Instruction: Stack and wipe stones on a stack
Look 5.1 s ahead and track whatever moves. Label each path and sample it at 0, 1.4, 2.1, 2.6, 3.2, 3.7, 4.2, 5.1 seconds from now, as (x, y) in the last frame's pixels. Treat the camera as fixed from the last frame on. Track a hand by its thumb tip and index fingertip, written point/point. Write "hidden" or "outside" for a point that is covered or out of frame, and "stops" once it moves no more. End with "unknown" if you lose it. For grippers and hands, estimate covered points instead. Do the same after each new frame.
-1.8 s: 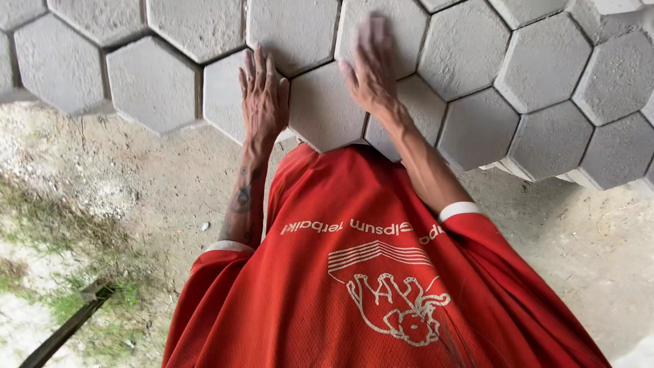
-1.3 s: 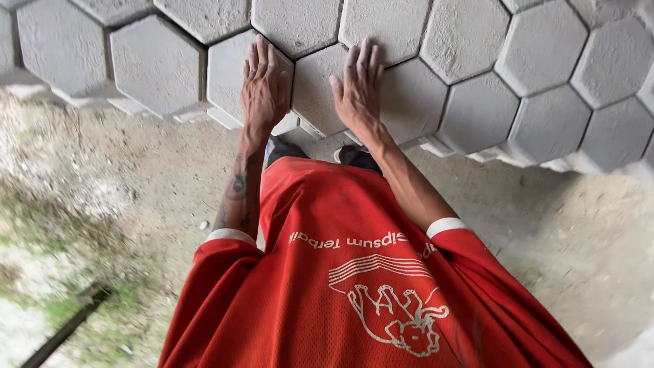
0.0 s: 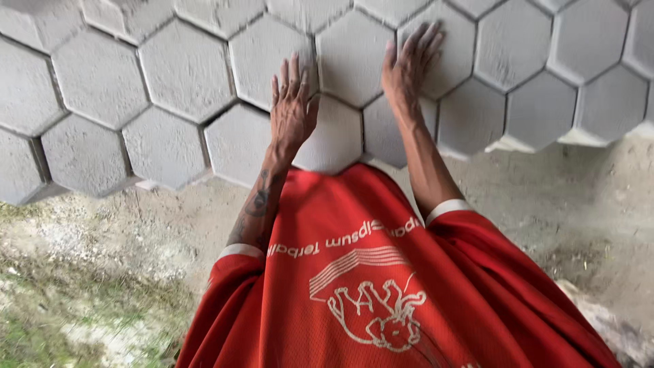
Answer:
left hand: (319, 95)/(308, 67) (294, 57)/(288, 30) (278, 67)/(274, 34) (275, 69)/(274, 43) (276, 69)/(272, 41) (300, 53)/(266, 25) (301, 32)/(290, 1) (262, 4)/outside
right hand: (391, 43)/(425, 25) (313, 6)/outside (306, 69)/(317, 35) (320, 70)/(310, 57) (319, 59)/(315, 47) (332, 34)/(334, 13) (328, 38)/(329, 17) (321, 33)/(324, 9)

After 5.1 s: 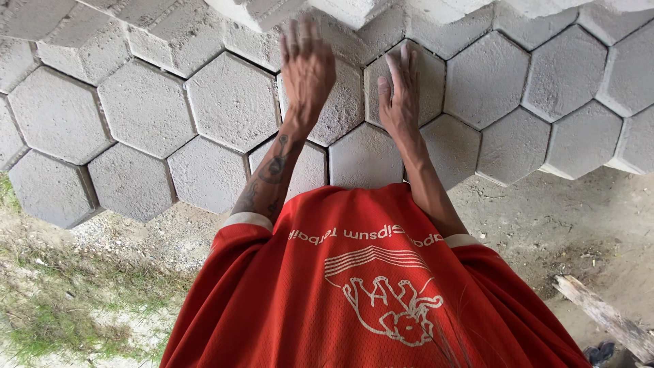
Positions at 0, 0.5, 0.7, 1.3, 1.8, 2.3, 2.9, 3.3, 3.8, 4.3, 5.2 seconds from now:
left hand: (323, 46)/(313, 20) (305, 52)/(290, 32) (310, 78)/(283, 52) (291, 163)/(270, 144) (246, 171)/(216, 150) (154, 193)/(140, 162) (153, 156)/(139, 126) (158, 124)/(141, 93) (139, 113)/(134, 91) (131, 116)/(127, 95) (142, 132)/(137, 110)
right hand: (383, 78)/(388, 54) (379, 78)/(388, 53) (374, 81)/(387, 53) (309, 154)/(307, 120) (278, 156)/(297, 128) (202, 171)/(222, 147) (179, 153)/(183, 119) (202, 58)/(240, 34) (189, 51)/(206, 17) (186, 41)/(183, 11) (196, 50)/(190, 21)

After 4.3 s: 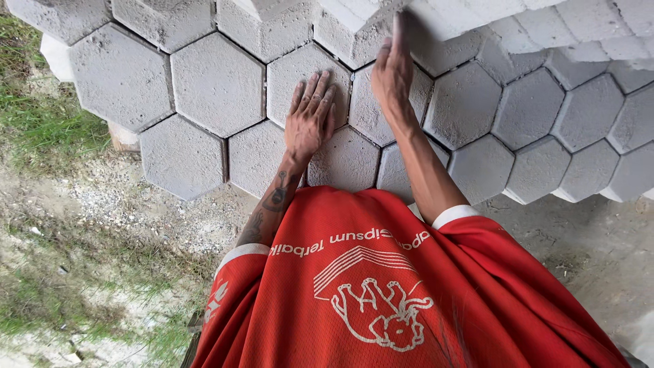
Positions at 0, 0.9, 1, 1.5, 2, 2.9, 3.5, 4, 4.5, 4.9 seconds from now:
left hand: (333, 105)/(336, 84) (335, 121)/(339, 100) (336, 121)/(340, 99) (371, 131)/(363, 95) (346, 97)/(343, 75) (347, 86)/(349, 83) (295, 140)/(293, 122) (294, 165)/(290, 145) (230, 134)/(233, 115) (225, 127)/(229, 96)
right hand: (389, 41)/(400, 15) (393, 51)/(401, 24) (376, 66)/(377, 36) (417, 98)/(435, 78) (412, 122)/(429, 99) (399, 127)/(430, 98) (366, 130)/(387, 109) (324, 146)/(338, 116) (296, 115)/(323, 96) (297, 102)/(309, 79)

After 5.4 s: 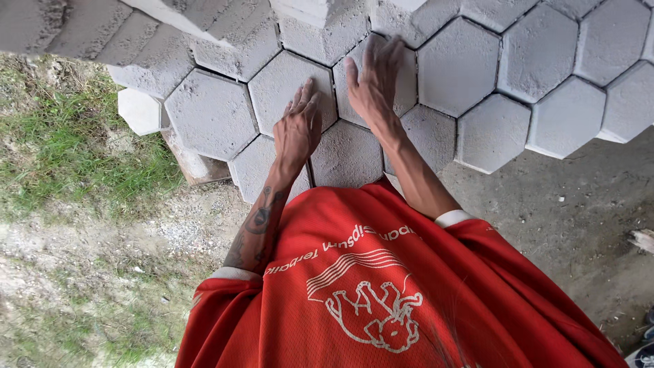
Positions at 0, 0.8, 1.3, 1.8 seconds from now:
left hand: (317, 112)/(320, 94) (308, 95)/(312, 85) (305, 89)/(309, 83) (306, 90)/(308, 80)
right hand: (349, 59)/(376, 31) (348, 35)/(371, 4) (365, 32)/(359, 0) (350, 58)/(353, 28)

